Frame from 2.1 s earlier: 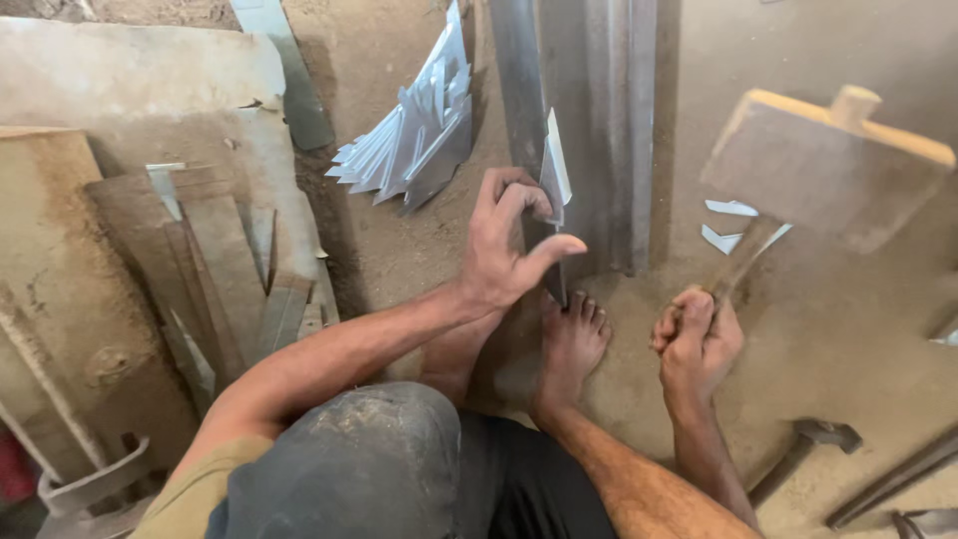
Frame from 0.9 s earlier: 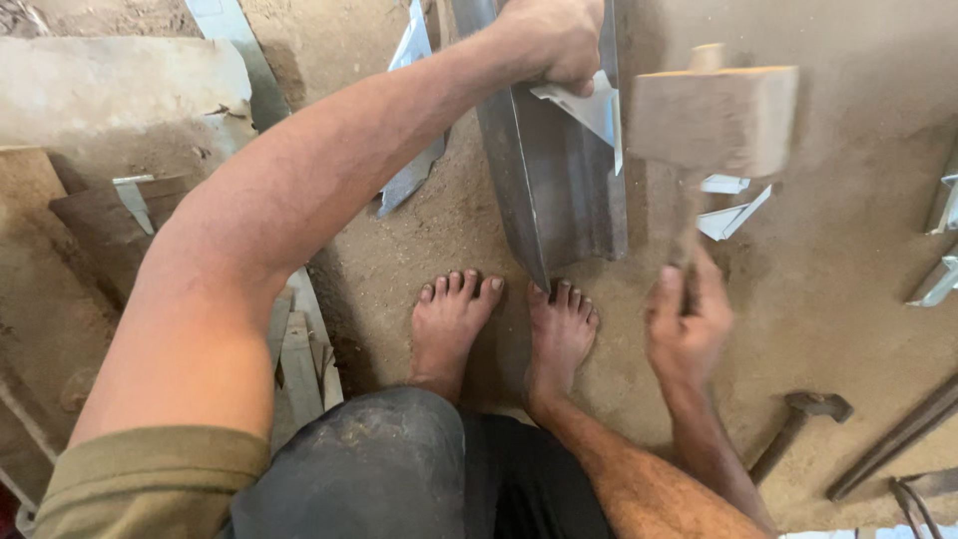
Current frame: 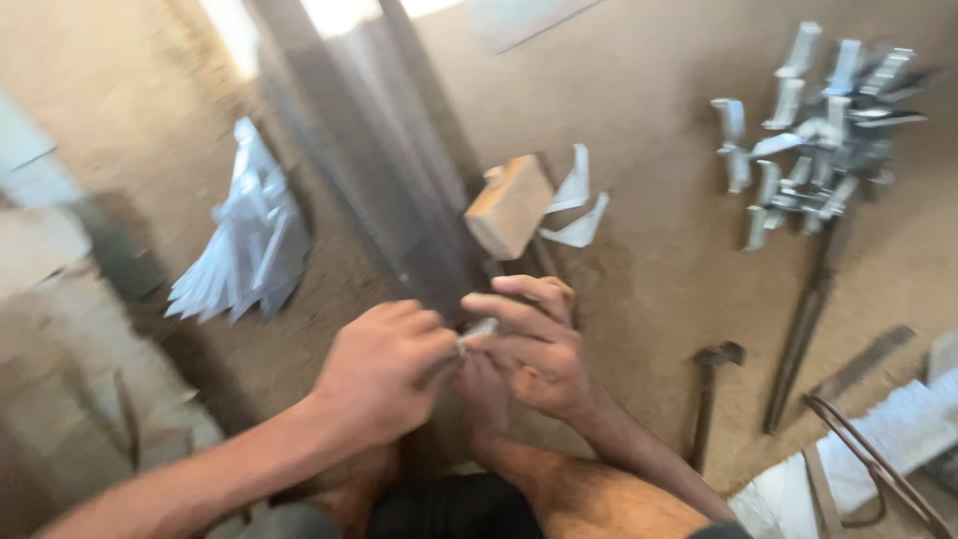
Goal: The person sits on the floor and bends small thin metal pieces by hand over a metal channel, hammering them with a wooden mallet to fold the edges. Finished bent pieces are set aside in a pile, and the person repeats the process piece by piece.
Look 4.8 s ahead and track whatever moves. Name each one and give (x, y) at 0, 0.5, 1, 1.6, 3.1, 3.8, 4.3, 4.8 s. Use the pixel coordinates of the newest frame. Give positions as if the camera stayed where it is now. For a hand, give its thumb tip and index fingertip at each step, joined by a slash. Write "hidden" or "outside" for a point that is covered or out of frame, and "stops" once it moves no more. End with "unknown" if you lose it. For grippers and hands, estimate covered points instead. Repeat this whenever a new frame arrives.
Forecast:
wooden mallet: (509, 210) (526, 207) (526, 229) (512, 225) (634, 185) (505, 192) (489, 192) (591, 163)
angled sheet metal piece: (476, 334) (348, 224) (359, 231) (366, 229) (378, 246) (384, 217) (371, 225) (475, 198)
left hand: (446, 367)/(440, 356) (352, 224)/(344, 230) (348, 224)/(359, 217) (356, 222)/(368, 221) (367, 235)/(343, 212) (404, 218)/(367, 195) (398, 225)/(359, 201) (466, 235)/(469, 200)
right hand: (486, 349)/(475, 341) (531, 288)/(561, 262) (523, 316)/(526, 315) (528, 315)/(540, 327) (600, 308)/(582, 318) (528, 291)/(528, 314) (514, 286)/(515, 311) (586, 274)/(574, 282)

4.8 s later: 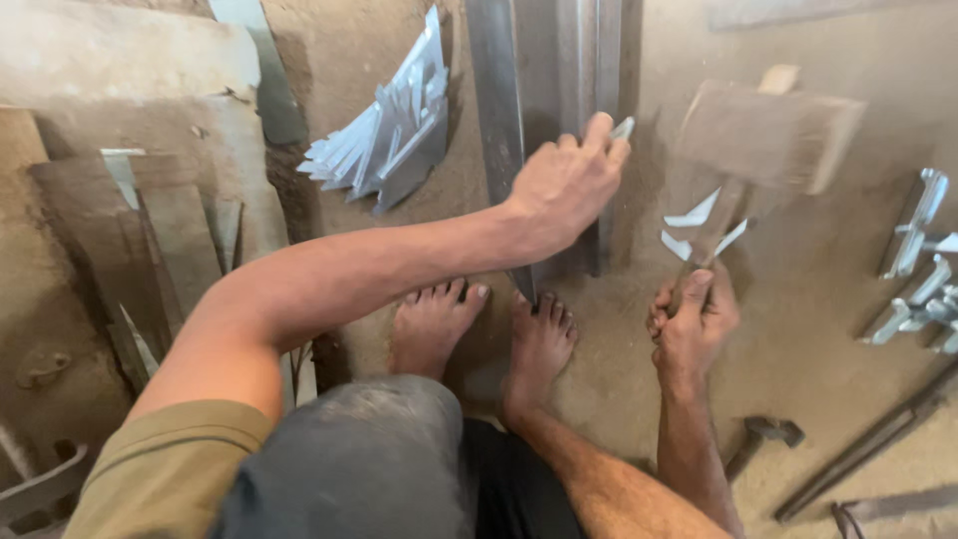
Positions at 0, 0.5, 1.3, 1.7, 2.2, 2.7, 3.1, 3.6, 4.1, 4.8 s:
wooden mallet: (766, 141) (695, 159) (668, 165) (686, 229) (604, 194) (637, 178) (701, 167) (698, 163) (611, 167) (771, 258)
angled sheet metal piece: (620, 132) (608, 147) (600, 131) (652, 263) stops
angled sheet metal piece: hidden hidden hidden hidden (383, 111) (494, 181) (504, 180) (506, 181) (504, 192) (514, 168)
left hand: (584, 178)/(604, 139) (569, 199)/(574, 180) (562, 203)/(567, 184) (452, 173)/(463, 140) (404, 166)/(402, 142) (496, 184)/(501, 152) (501, 176)/(507, 145) (506, 180)/(509, 149) (510, 182)/(511, 156) (511, 173)/(509, 153)
right hand: (703, 267)/(680, 273) (657, 281)/(653, 261) (657, 282)/(653, 267) (623, 321)/(613, 302) (594, 302)/(581, 291) (616, 303)/(605, 303) (652, 308)/(635, 305) (641, 287)/(627, 309) (616, 294)/(629, 310) (637, 308)/(622, 308)

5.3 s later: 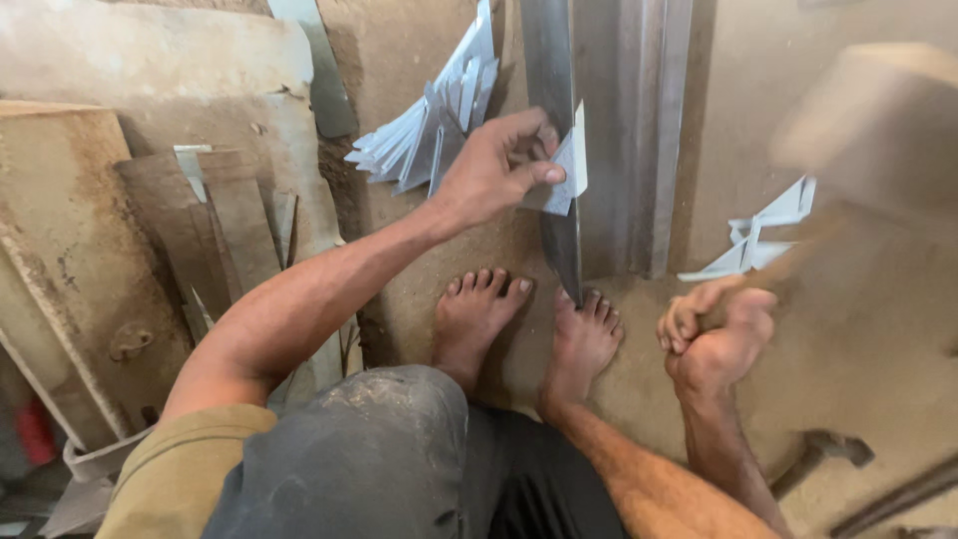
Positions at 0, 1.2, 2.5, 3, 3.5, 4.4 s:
wooden mallet: (876, 142) (794, 204) (741, 169) (692, 226) (683, 222) (645, 231)
angled sheet metal piece: (566, 168) (678, 166) (630, 125) (628, 311) (540, 155) (546, 155)
left hand: (562, 173)/(550, 156) (634, 149)/(635, 129) (628, 106)/(617, 77) (597, 342)/(600, 322) (527, 154)/(528, 144) (525, 151)/(520, 154)
right hand: (737, 294)/(680, 302) (711, 319)/(701, 329) (686, 312)/(686, 298) (621, 352)/(648, 321) (662, 294)/(712, 271) (644, 327)/(663, 327)

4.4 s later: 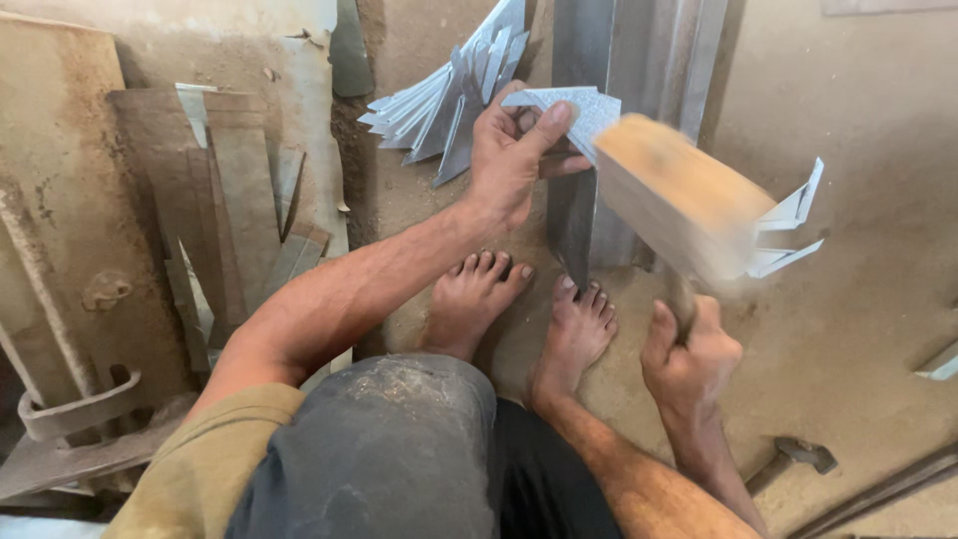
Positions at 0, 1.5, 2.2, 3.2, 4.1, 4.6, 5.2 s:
wooden mallet: (681, 202) (740, 142) (812, 165) (820, 117) (952, 224) (841, 184) (898, 232)
angled sheet metal piece: (584, 115) (595, 124) (602, 125) (599, 115) (717, 147) (718, 144) (752, 170)
left hand: (563, 109)/(556, 113) (577, 114)/(570, 114) (602, 132)/(566, 90) (604, 125)/(577, 74) (628, 190)/(641, 166) (627, 192)/(635, 173) (655, 214)/(694, 192)
right hand: (663, 306)/(680, 310) (698, 277)/(685, 295) (692, 277)/(681, 276) (708, 266)/(675, 283) (762, 311)/(755, 284) (728, 296)/(726, 277) (749, 330)/(740, 309)

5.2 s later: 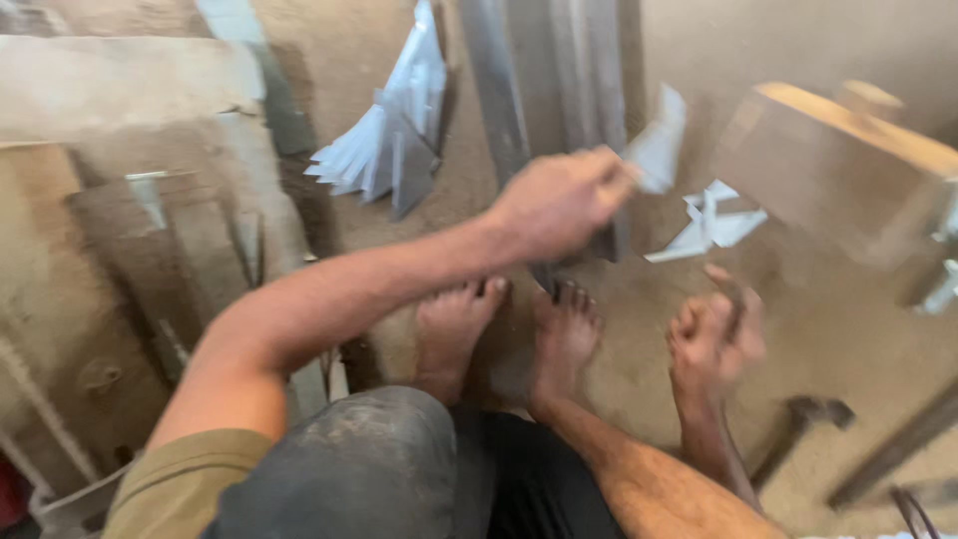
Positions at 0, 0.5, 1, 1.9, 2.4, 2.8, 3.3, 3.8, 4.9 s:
wooden mallet: (831, 172) (602, 181) (698, 181) (693, 91) (773, 134) (722, 114) (814, 390) (625, 140) (687, 90)
angled sheet metal piece: (656, 145) (670, 196) stops
angled sheet metal piece: hidden (402, 147) (505, 176) (512, 159) (514, 158) (515, 159) (521, 160) (518, 157) (520, 141)
left hand: (601, 202)/(633, 173) (403, 185)/(392, 160) (500, 178)/(503, 143) (508, 159)/(511, 122) (508, 162)/(512, 122) (507, 161)/(510, 124) (508, 165)/(511, 129) (511, 159)/(509, 134) (526, 148)/(507, 153)
right hand: (721, 296)/(711, 276) (595, 291)/(588, 285) (642, 302)/(646, 286) (646, 238)/(647, 254) (726, 317)/(701, 300) (659, 257)/(652, 274) (747, 376)/(718, 328) (640, 272)/(646, 267) (641, 238)/(623, 265)

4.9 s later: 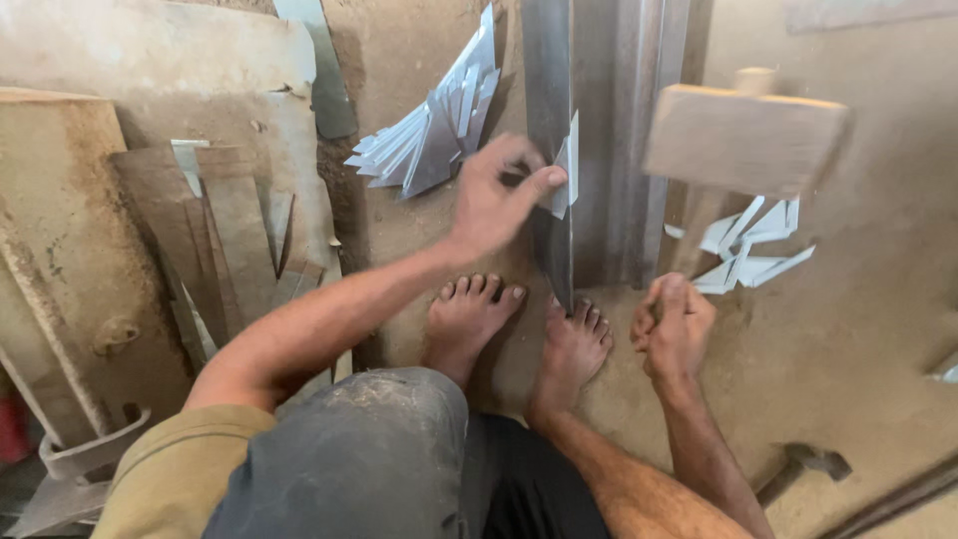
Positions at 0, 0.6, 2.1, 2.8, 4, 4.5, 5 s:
wooden mallet: (744, 144) (895, 212) (700, 229) (690, 221) (839, 224) (866, 284) (782, 195)
angled sheet metal piece: (563, 171) (637, 151) (635, 265) (549, 161) (554, 155) stops
left hand: (568, 179)/(547, 181) (623, 131)/(628, 106) (596, 283)/(600, 270) (530, 163)/(531, 149) (532, 151)/(538, 143) stops
right hand: (669, 282)/(646, 305) (729, 331)/(739, 301) (643, 335)/(687, 308) (669, 319)/(698, 305) (725, 360)/(700, 349) (716, 357)/(695, 343) (668, 299)/(657, 313)

